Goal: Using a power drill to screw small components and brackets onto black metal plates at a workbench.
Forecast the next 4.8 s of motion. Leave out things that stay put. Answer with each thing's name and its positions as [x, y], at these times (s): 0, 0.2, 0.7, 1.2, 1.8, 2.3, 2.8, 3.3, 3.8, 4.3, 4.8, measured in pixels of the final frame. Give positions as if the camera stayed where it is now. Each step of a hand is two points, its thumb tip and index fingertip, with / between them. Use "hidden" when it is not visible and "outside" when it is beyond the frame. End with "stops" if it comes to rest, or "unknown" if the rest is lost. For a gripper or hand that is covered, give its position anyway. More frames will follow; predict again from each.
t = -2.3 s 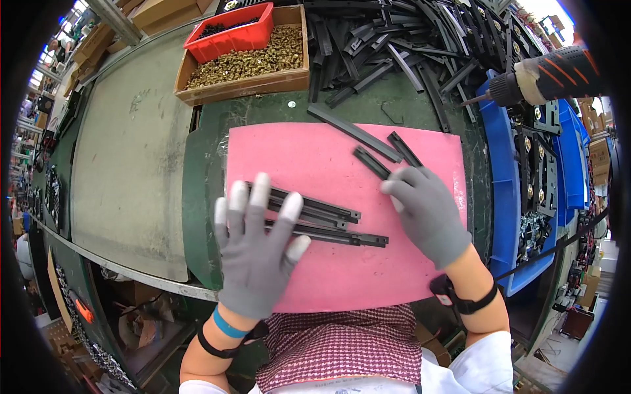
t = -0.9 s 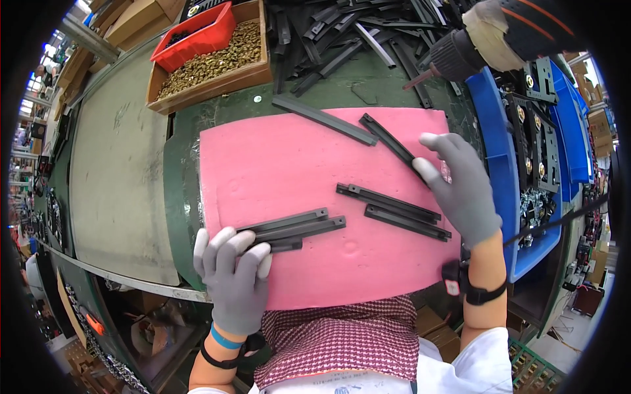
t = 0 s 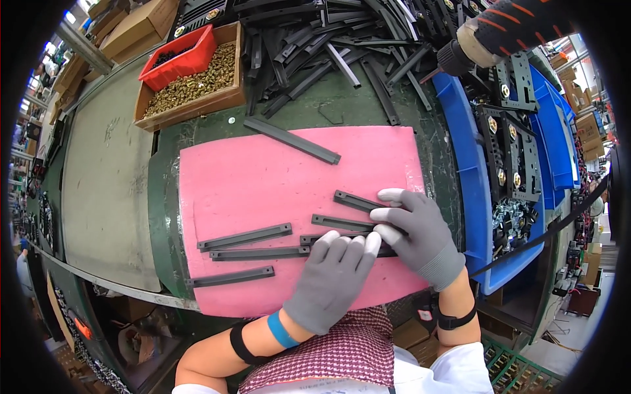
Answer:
black metal plate with two brass sockets: hidden hidden hidden hidden hidden hidden hidden hidden [517, 153] [524, 168] [510, 128]
black bracket strip: [245, 237] [245, 237] [245, 237] [245, 237] [241, 236] [238, 223] stops
black bracket strip: [259, 254] [259, 254] [259, 254] [259, 254] [271, 258] [251, 239] [242, 241] [242, 241] hidden hidden hidden
black bracket strip: [232, 277] [232, 277] [239, 276] [239, 276] [235, 268] [230, 253] [228, 264] [228, 264] hidden hidden hidden
black bracket strip: [350, 225] [359, 218] [373, 226] stops
black bracket strip: [367, 205] [383, 196] [353, 189] [329, 197] [329, 197] hidden hidden hidden hidden hidden hidden
black bracket strip: hidden hidden hidden [303, 121] [291, 130] hidden hidden hidden hidden hidden hidden
left hand: [358, 265]/[372, 241] [354, 259]/[363, 235] [232, 280]/[224, 265] [248, 288]/[227, 254] [273, 283]/[256, 247] [264, 265]/[231, 232] [324, 281]/[308, 245] [243, 276]/[203, 248] [274, 274]/[252, 236] [272, 265]/[248, 227] [259, 270]/[225, 234]
right hand: [382, 229]/[382, 216] [394, 217]/[394, 207] [375, 198]/[373, 186] [344, 138]/[344, 118] [335, 152]/[338, 144] [343, 222]/[339, 214] [414, 222]/[405, 201] [349, 243]/[332, 211] [487, 153]/[506, 137] [504, 166]/[519, 154] [491, 173]/[498, 156]

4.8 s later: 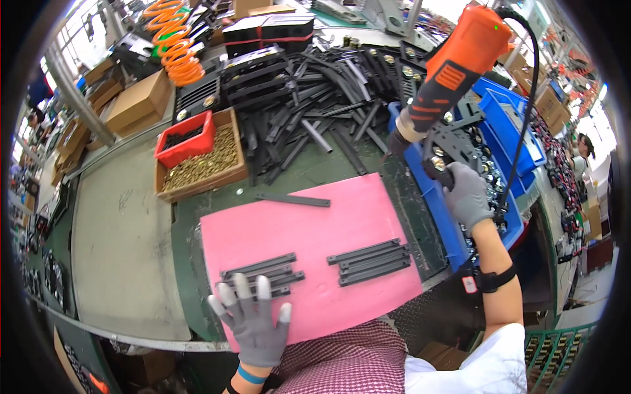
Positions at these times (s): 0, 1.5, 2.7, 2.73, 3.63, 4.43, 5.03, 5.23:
orange and black power drill: [449, 79] [449, 79] [449, 79] [449, 79] [493, 205] [505, 258] [499, 262] [496, 264]
black metal plate with two brass sockets: [456, 146] [337, 262] [351, 242] stops
black metal plate with two brass sockets: hidden [242, 281] [255, 281] stops
handful of brass screws: hidden hidden hidden hidden [243, 236] [300, 267] [344, 287] [349, 291]
left hand: [280, 304]/[247, 279] [229, 333]/[230, 312] [237, 161]/[231, 155] [236, 161]/[230, 156] [235, 217]/[249, 209] [343, 253]/[355, 257] [337, 253]/[369, 272] [343, 251]/[376, 269]
right hand: [449, 187]/[452, 171] [366, 320]/[352, 304] [451, 121]/[437, 115] [460, 112]/[444, 105] [444, 216]/[467, 127] [535, 232]/[517, 221] stops

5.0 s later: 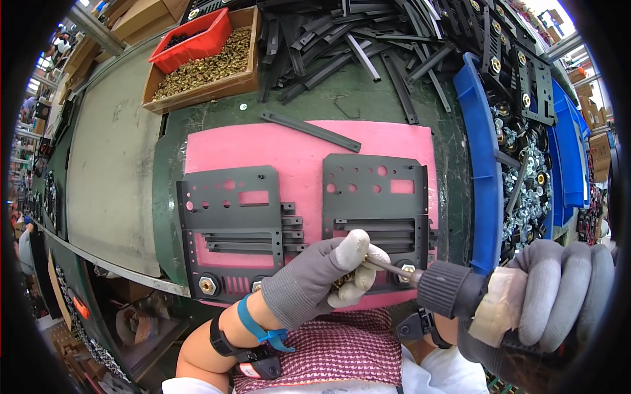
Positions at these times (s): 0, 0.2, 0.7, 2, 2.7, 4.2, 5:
orange and black power drill: [527, 315] [523, 314] [542, 249] [520, 207] [522, 210] [528, 306] [539, 250]
black metal plate with two brass sockets: [377, 217] [377, 217] [374, 221] [385, 218] [385, 227] [395, 219] [397, 228]
left hand: [351, 231]/[384, 265] [359, 229]/[394, 261] [357, 306]/[364, 287] [400, 273]/[400, 249] [402, 230]/[405, 196] [402, 217]/[416, 249] [377, 310]/[387, 297]

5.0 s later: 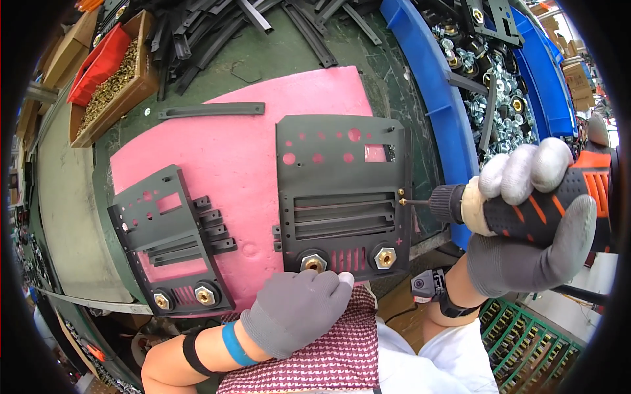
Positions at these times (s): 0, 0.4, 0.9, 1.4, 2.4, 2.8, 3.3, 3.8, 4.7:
orange and black power drill: [537, 202] [524, 208] [517, 211] [508, 171] [523, 219] [520, 223] [512, 221] [515, 247] [533, 246]
black metal plate with two brass sockets: [342, 195] [339, 199] [346, 206] [336, 194] [339, 202] [339, 204] [346, 208] [351, 211] [329, 192]
left hand: [340, 295]/[348, 279] [341, 296]/[339, 286] [328, 307]/[346, 285] [326, 295]/[340, 273] [352, 245]/[348, 227] [331, 303]/[345, 284] [331, 304]/[343, 293] [329, 310]/[349, 293] [332, 293]/[339, 271]
right hand: [589, 208]/[542, 175] [577, 203]/[532, 178] [566, 228]/[561, 135] [566, 144]/[538, 160] [580, 213]/[549, 208] [575, 235]/[545, 222] [568, 237]/[535, 219] [538, 301]/[524, 253] [553, 345]/[578, 134]

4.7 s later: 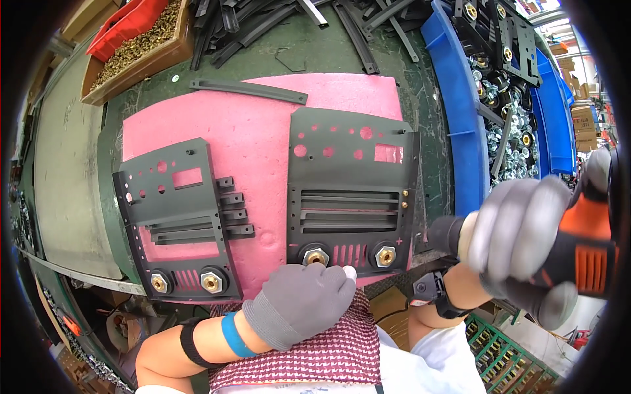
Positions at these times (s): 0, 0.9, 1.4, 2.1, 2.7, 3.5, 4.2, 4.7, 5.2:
orange and black power drill: [547, 246] [539, 310] [537, 314] [531, 234] [522, 229] [517, 232] [526, 257] [522, 268] [521, 269]
handful of brass screws: hidden [320, 259] [325, 271] hidden hidden hidden hidden hidden hidden
left hand: [342, 290]/[351, 270] [342, 183]/[361, 221] [350, 206]/[376, 234] [329, 291]/[342, 274] [331, 293]/[340, 285] [347, 292]/[354, 276] [360, 229]/[352, 222] stops

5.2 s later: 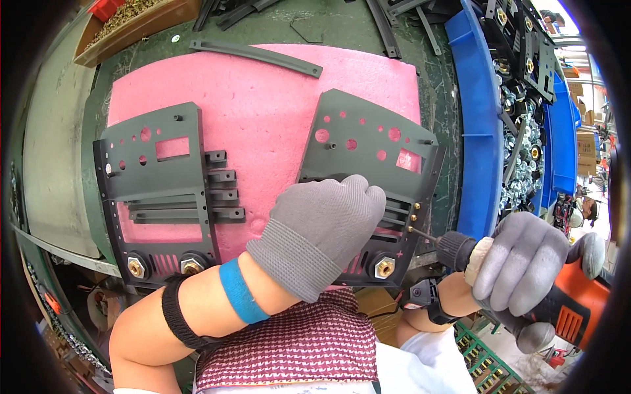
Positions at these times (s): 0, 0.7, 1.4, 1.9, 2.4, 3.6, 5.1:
orange and black power drill: [537, 286] [539, 287] [536, 289] [543, 308] [531, 346] [507, 356] [537, 275]
black metal plate with two brass sockets: [367, 181] [368, 181] [367, 183] [367, 191] [367, 191] [367, 191] [347, 167]
handful of brass screws: hidden hidden hidden hidden [323, 242] [334, 292] hidden
left hand: [364, 219]/[354, 210] [367, 218]/[356, 208] [364, 217]/[356, 207] [377, 195]/[374, 184] [363, 240]/[360, 245] [364, 241]/[373, 276] [338, 280]/[337, 265]
right hand: [539, 349]/[548, 285] [543, 341]/[565, 249] [541, 346]/[585, 217] [541, 369]/[602, 257] unknown

